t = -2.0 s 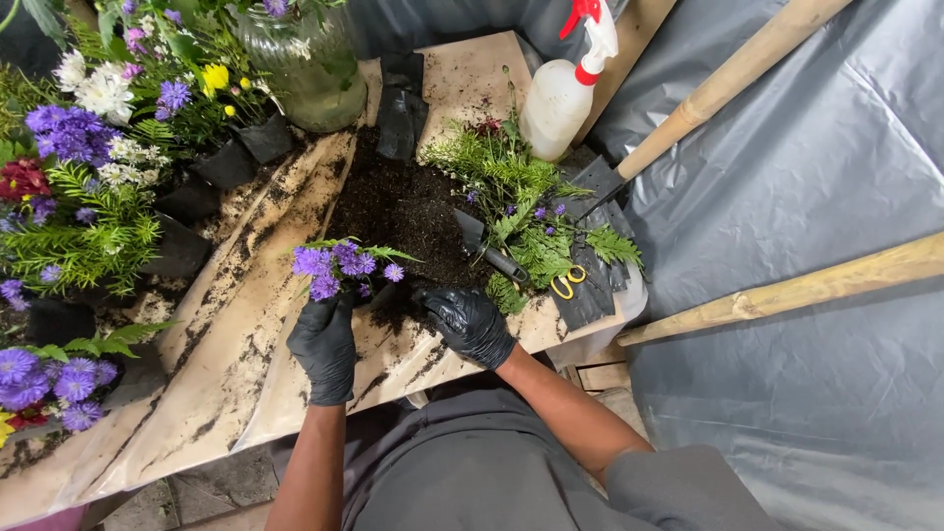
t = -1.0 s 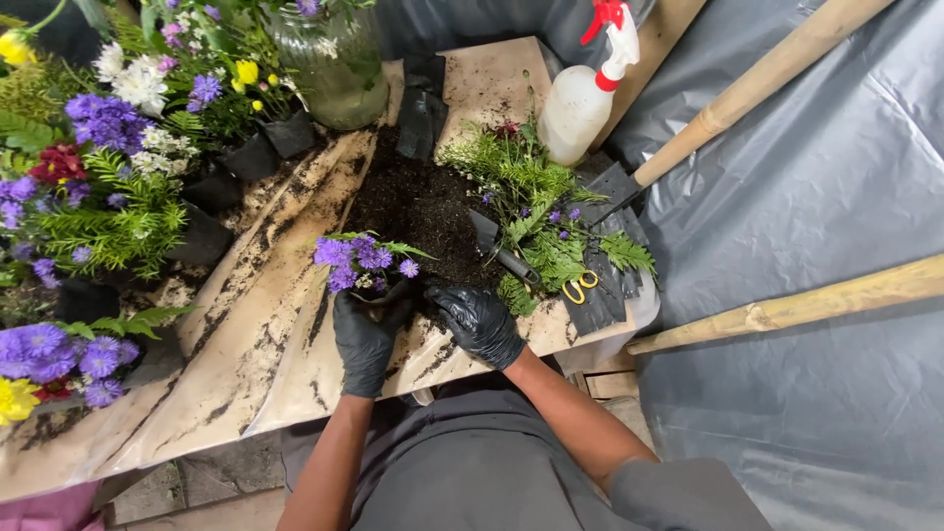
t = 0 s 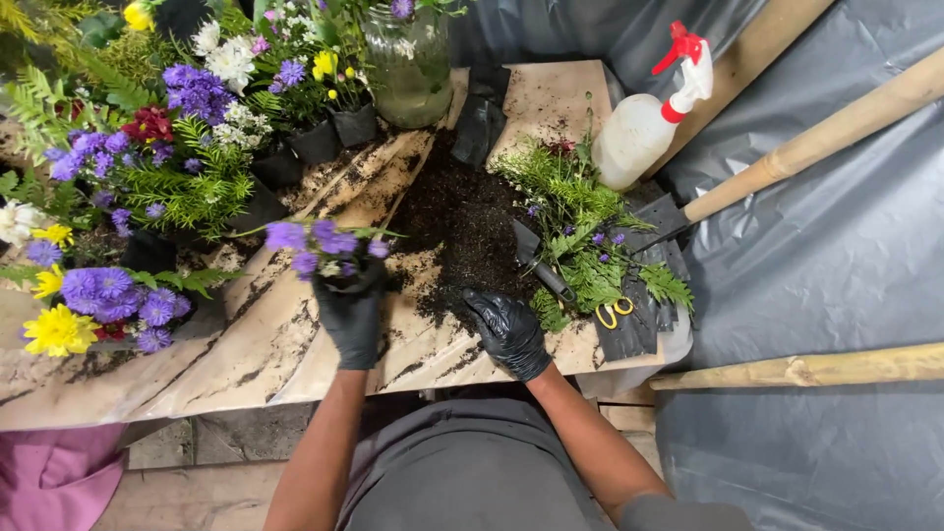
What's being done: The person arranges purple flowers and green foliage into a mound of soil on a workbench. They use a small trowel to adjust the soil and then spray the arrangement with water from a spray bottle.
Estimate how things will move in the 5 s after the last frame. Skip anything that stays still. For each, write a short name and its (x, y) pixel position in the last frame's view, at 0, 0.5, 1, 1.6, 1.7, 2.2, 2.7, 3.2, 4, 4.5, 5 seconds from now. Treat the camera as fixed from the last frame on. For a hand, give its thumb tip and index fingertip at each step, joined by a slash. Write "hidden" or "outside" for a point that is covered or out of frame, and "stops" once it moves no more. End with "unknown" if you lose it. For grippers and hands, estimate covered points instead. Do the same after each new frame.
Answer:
purple flowers in a black nursery bag: (336, 257) (227, 257) (267, 236) (347, 132) (347, 128) (315, 136) (305, 147) (300, 145) (303, 147) stops
left hand: (316, 266)/(337, 252) (300, 255)/(218, 260) (262, 256)/(270, 227) (389, 166)/(342, 138) (388, 162)/(340, 133) (368, 168)/(314, 144) (354, 171)/(308, 160) (354, 174)/(298, 156) (349, 175)/(301, 157) (359, 171)/(296, 161) (344, 199)/(296, 185)

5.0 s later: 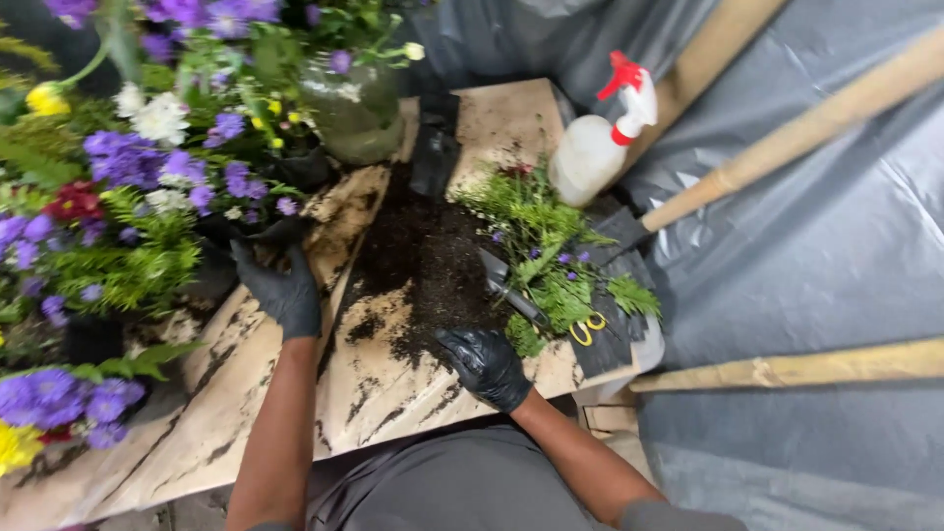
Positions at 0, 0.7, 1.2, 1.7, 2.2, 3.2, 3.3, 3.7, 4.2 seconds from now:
small black trowel: (504, 285) (504, 285) (504, 285) (502, 282) (491, 302) (473, 305) stops
thin wooden stick: hidden hidden (519, 279) (519, 279) (519, 279) (519, 279) (519, 279) (519, 279) (554, 249)
left hand: (298, 249)/(244, 242) (343, 278)/(302, 254) (342, 279)/(308, 255) (352, 274)/(327, 255) (409, 254)/(395, 232) (412, 276)/(399, 252) stops
right hand: (447, 349)/(436, 336) (513, 298)/(515, 286) (577, 291)/(576, 281) (513, 311)/(523, 288) (516, 339)/(518, 315) (510, 320)/(526, 295) (514, 325)/(528, 300) (530, 269)/(534, 272) (542, 256)/(546, 243)

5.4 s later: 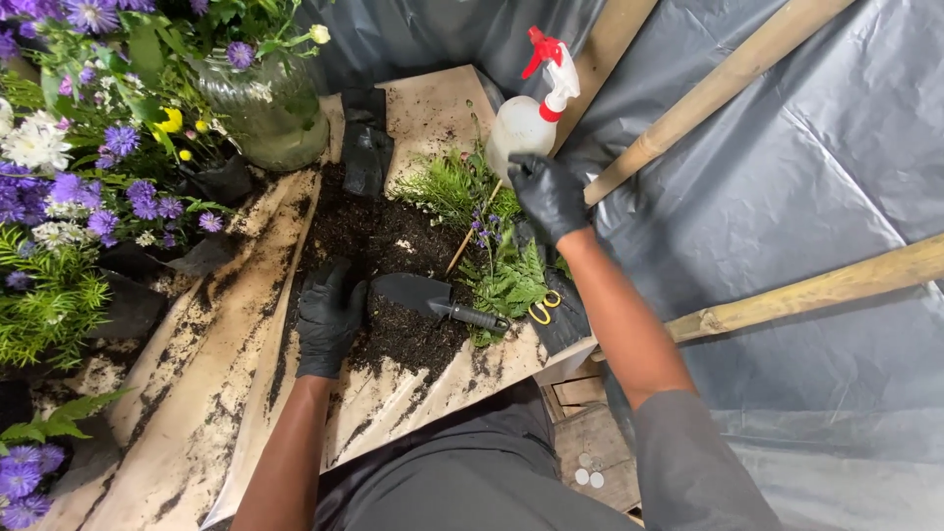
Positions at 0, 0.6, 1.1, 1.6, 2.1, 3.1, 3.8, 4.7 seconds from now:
small black trowel: (432, 301) (432, 301) (433, 298) (486, 309) (460, 337) (446, 273) (429, 274) (443, 315)
left hand: (367, 280)/(351, 258) (365, 281)/(351, 260) (364, 281)/(349, 258) (358, 263)/(338, 239) (365, 277)/(353, 253) (344, 271)/(331, 248) (337, 265)/(327, 244) (361, 278)/(356, 256)
right hand: (508, 172)/(507, 163) (496, 245)/(505, 251) (453, 319)/(468, 309) (504, 343)/(511, 339) (481, 349)/(484, 346) (455, 308)/(470, 297) (479, 306)/(476, 287) (484, 347)/(487, 328)

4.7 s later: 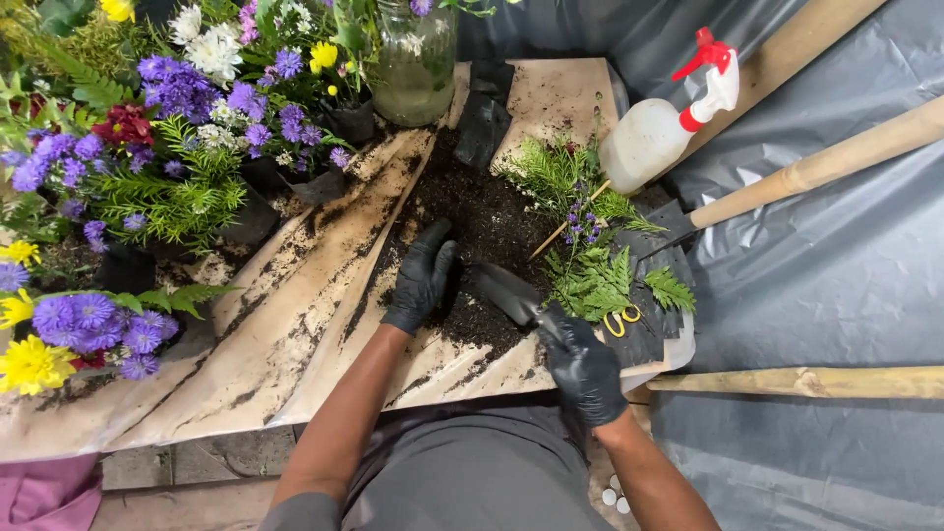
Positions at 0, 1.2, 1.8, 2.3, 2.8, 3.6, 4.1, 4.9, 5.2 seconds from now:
small black trowel: (516, 299) (512, 247) (524, 243) (514, 358) (570, 304) (599, 349) (662, 340) (542, 314) (542, 314)
left hand: (453, 243)/(451, 222) (455, 229)/(454, 211) (429, 217)/(426, 197) (430, 217)/(434, 197) (433, 219)/(435, 200) (503, 252)/(501, 224) (464, 255)/(462, 229) (404, 264)/(393, 238) (407, 266)/(396, 241)
right hand: (547, 342)/(555, 325) (532, 285)/(536, 274) (543, 275)/(547, 271) (558, 374)/(555, 356) (592, 354)/(600, 337) (622, 397)/(626, 377) (618, 358)/(629, 339) (674, 135)/(714, 124) (663, 105)/(685, 103)

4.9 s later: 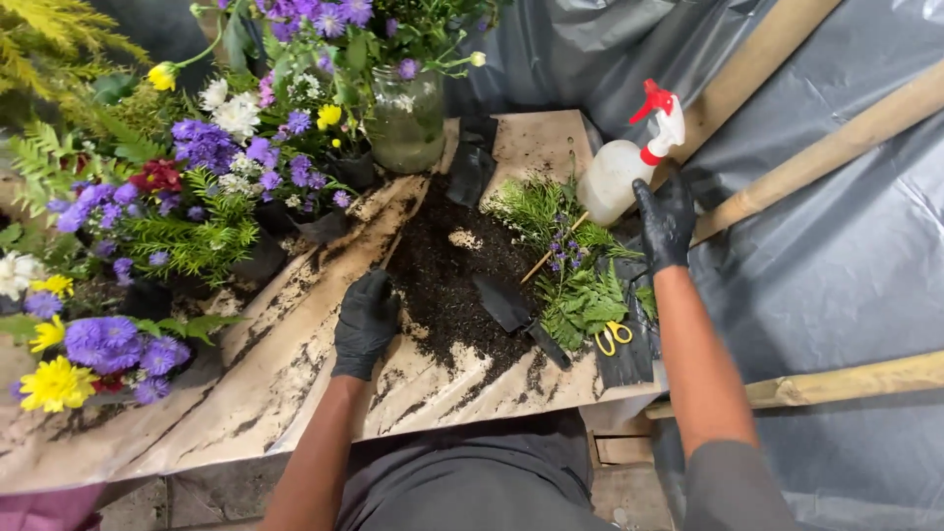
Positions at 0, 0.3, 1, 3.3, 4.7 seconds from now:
white spray bottle with red trigger: (621, 174) (619, 172) (575, 275) hidden (562, 114)
left hand: (399, 296)/(389, 272) (402, 298)/(391, 275) (530, 374)/(481, 270) (327, 349)/(313, 314) (318, 371)/(309, 336)
right hand: (636, 170)/(672, 159) (627, 146)/(647, 143) (587, 277)/(638, 252) unknown

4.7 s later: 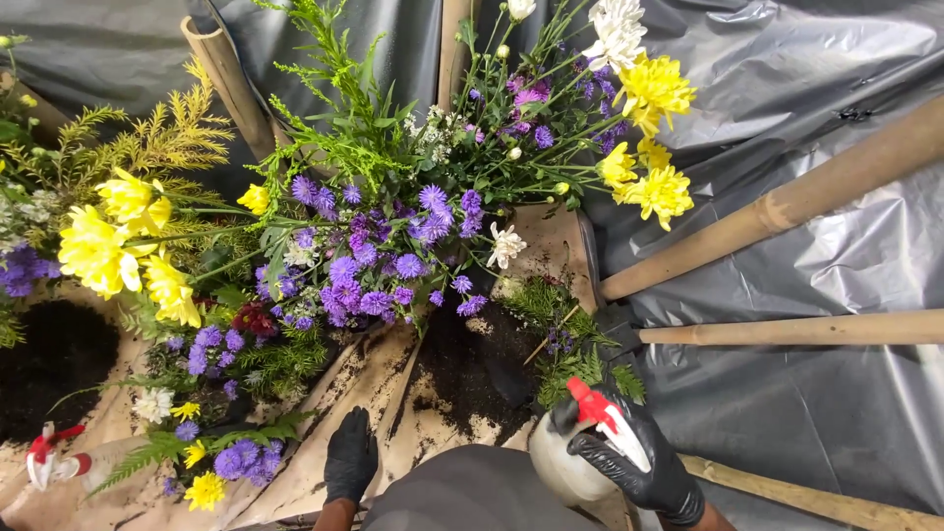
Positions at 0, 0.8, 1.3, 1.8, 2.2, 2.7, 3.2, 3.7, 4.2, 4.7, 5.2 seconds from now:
white spray bottle with red trigger: (575, 445) (554, 458) (550, 455) (568, 454) (575, 451) (608, 435) (578, 444) (567, 434) (543, 461) (537, 463) (569, 440)
right hand: (575, 437)/(561, 428) (553, 447)/(549, 465) (563, 447)/(540, 437) (561, 438)/(550, 413) (587, 431)/(572, 418) (657, 427)/(630, 416) (590, 402)/(581, 362) (563, 407)/(556, 393) (518, 448)/(509, 440) (516, 468)/(509, 462) (573, 412)/(576, 368)

